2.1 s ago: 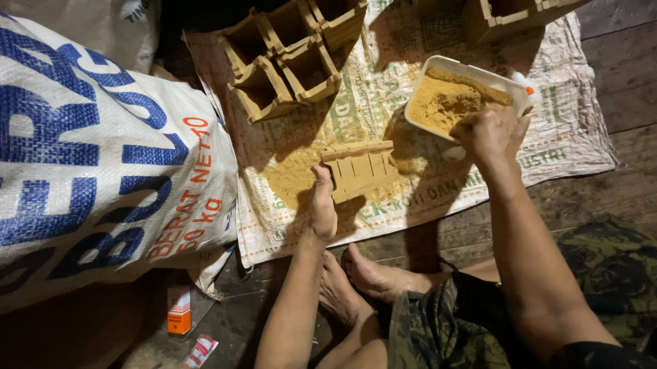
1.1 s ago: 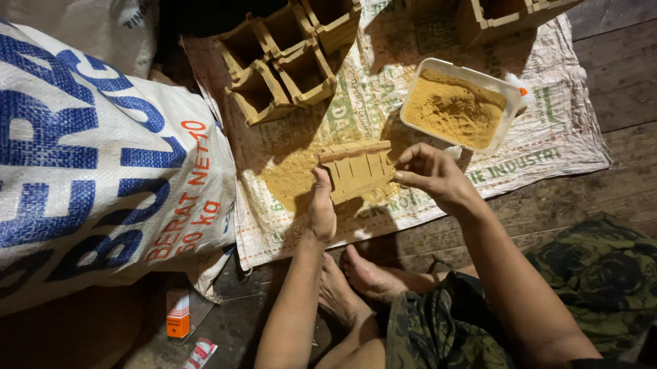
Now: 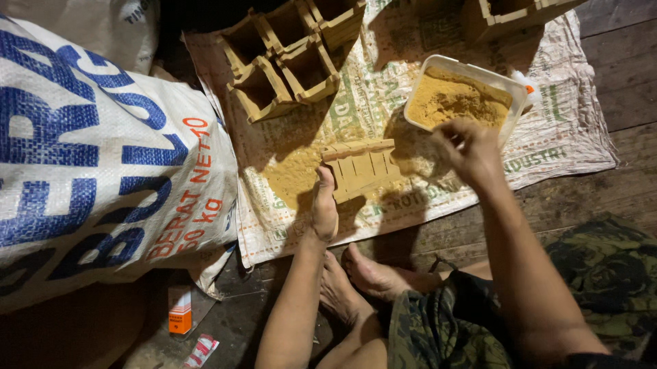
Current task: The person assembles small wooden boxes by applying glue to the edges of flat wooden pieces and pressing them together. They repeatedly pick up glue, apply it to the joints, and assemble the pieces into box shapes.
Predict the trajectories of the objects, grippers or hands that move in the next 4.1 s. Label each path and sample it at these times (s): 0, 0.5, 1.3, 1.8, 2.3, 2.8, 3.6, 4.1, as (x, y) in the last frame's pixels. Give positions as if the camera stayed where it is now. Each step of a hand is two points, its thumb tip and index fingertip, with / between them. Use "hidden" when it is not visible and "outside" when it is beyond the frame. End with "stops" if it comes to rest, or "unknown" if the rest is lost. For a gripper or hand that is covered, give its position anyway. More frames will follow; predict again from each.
small white glue bottle: (456, 150) (456, 150) (456, 150) (456, 150) (456, 150) (428, 184) (380, 197) (379, 199)
left hand: (324, 173)/(337, 166) (331, 157)/(344, 160) (332, 164)/(347, 160) (327, 168)/(346, 167) (323, 176)/(327, 163) (312, 183)/(324, 170) (316, 170)/(337, 153) (357, 189)/(339, 163)
right hand: (432, 144)/(435, 136) (450, 123)/(450, 129) (374, 193)/(387, 160) (399, 146)/(403, 139) (447, 168)/(469, 154) (416, 189)/(416, 179) (379, 210)/(379, 196) (376, 207)/(375, 192)

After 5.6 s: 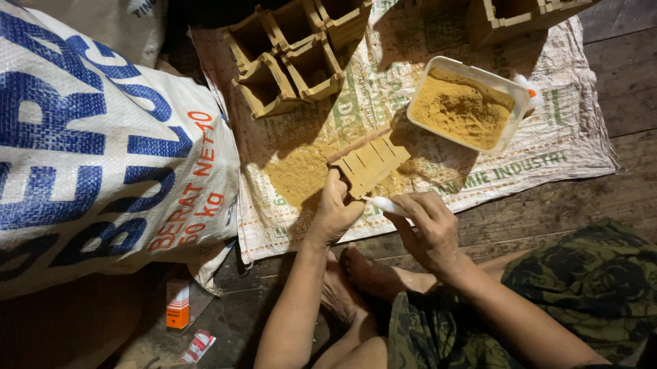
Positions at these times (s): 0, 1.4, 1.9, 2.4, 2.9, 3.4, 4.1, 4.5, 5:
small white glue bottle: (387, 205) (396, 203) (388, 204) (382, 204) (381, 207) (382, 207) (386, 204) (395, 196) (407, 189)
left hand: (350, 214)/(345, 176) (350, 211)/(345, 176) (352, 210)/(348, 177) (363, 208)/(359, 172) (357, 209)/(354, 174) (361, 210)/(356, 174) (350, 214)/(347, 180) (354, 213)/(351, 178) (348, 216)/(346, 180)
right hand: (389, 211)/(394, 200) (393, 217)/(398, 189) (392, 212)/(394, 198) (389, 207)/(389, 201) (389, 209)/(386, 206) (395, 210)/(387, 207) (398, 209)/(394, 204) (407, 202)/(405, 197) (416, 194)/(416, 190)

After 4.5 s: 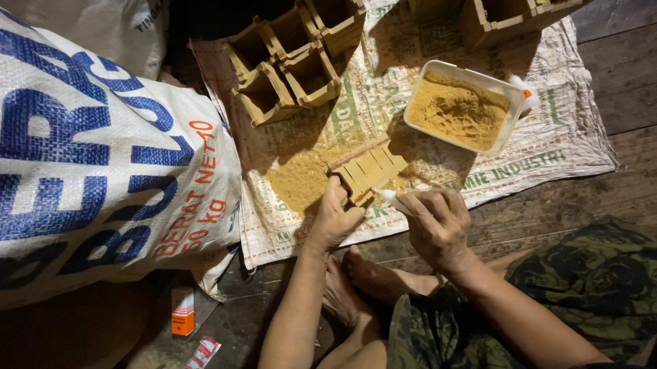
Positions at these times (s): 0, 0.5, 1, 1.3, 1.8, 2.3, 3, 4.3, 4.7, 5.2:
small slotted wooden box: (368, 170) (368, 170) (366, 170) (366, 170) (358, 171) (336, 155) (332, 142) stops
small white glue bottle: (391, 198) (403, 190) (413, 184) (417, 181) (441, 171) (432, 173) (387, 207) (491, 171) (492, 170) (503, 157)
left hand: (353, 216)/(349, 181) (347, 219)/(345, 184) (346, 220)/(344, 187) (347, 219)/(345, 187) (346, 219)/(339, 178) (358, 187)/(342, 146) (365, 203)/(372, 197) (303, 234)/(314, 226) (301, 227)/(306, 216) (307, 226)/(310, 219)
right hand: (405, 203)/(402, 199) (413, 196)/(413, 192) (419, 188)/(419, 182) (425, 186)/(425, 180) (438, 177)/(445, 165) (425, 186)/(433, 170) (383, 219)/(382, 202) (488, 178)/(496, 169) (489, 177)/(501, 169) (495, 176)/(507, 153)

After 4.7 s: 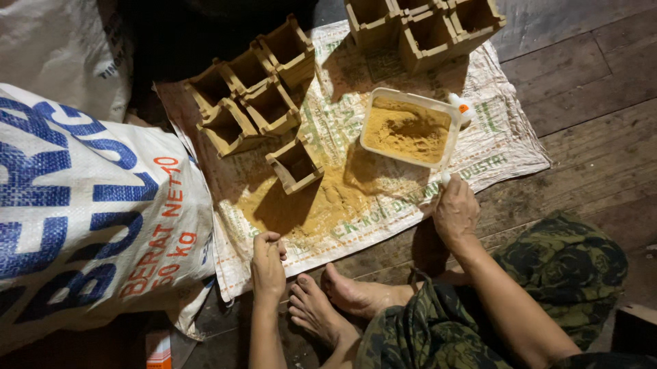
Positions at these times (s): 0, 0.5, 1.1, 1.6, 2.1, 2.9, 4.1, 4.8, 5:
small white glue bottle: (446, 178) (454, 166) (436, 181) (369, 230) (340, 238) (339, 233) (347, 235) (413, 169) (414, 165)
left hand: (273, 250)/(277, 239) (279, 249)/(282, 242) (300, 247)/(297, 233) (299, 290)/(303, 279) (344, 239)/(346, 229) (332, 236)/(334, 224) (357, 240)/(354, 225) (309, 190)/(309, 175) (291, 193)/(297, 183)
right hand: (444, 185)/(453, 176) (450, 183)/(456, 162) (431, 195)/(439, 174) (367, 242)/(365, 229) (354, 249)/(353, 232) (356, 234)/(352, 229) (411, 197)/(401, 197) (418, 176)/(417, 173) (417, 176)/(421, 161)

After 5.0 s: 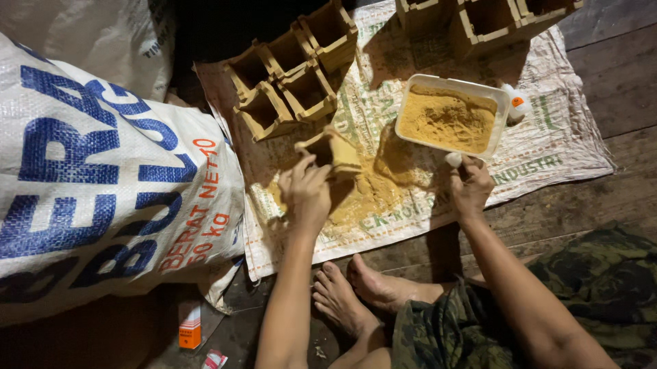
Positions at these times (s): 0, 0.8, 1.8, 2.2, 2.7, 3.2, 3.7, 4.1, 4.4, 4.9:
small slotted wooden box: (330, 155) (335, 194) (355, 193) (350, 187) (349, 183) stops
left hand: (322, 181)/(329, 172) (312, 200)/(312, 201) (340, 208)/(335, 198) (335, 200)/(325, 187) (335, 192)/(327, 179) (337, 196)/(325, 185) (339, 186)/(326, 171) (341, 191)/(329, 177) (340, 198)/(329, 184) (339, 190)/(331, 177)
right hand: (454, 171)/(460, 156) (464, 172)/(478, 180) (406, 155)/(409, 155) (423, 123)/(427, 134) (392, 178)/(393, 171) (381, 185)/(388, 175) (387, 189)/(393, 174) (381, 191)/(392, 177) (386, 183)/(392, 175) (376, 195)/(401, 161)

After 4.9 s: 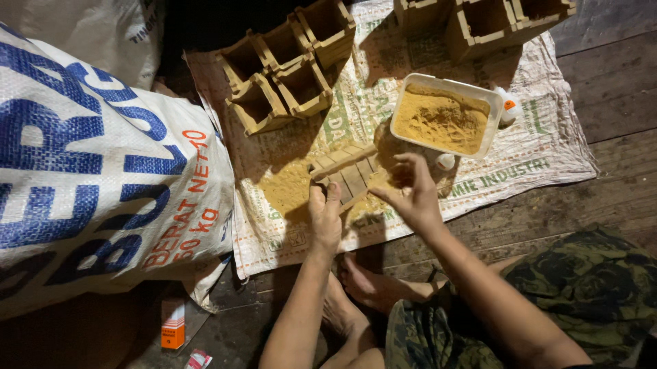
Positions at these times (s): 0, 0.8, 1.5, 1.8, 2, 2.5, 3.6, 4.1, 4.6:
left hand: (335, 188)/(326, 174) (321, 187)/(322, 172) (317, 174)/(315, 170) (317, 171)/(329, 163) (317, 171)/(327, 165) (316, 178)/(325, 168) (324, 170)/(333, 172) (315, 177)/(321, 163) (315, 181)/(323, 171)
right hand: (371, 194)/(398, 160) (438, 139)/(441, 137) (372, 199)/(361, 190) (371, 202)/(358, 190) (371, 203)/(357, 191) (390, 185)/(369, 179) (397, 176)/(391, 176) (378, 192)/(361, 191) (437, 136)/(440, 141)

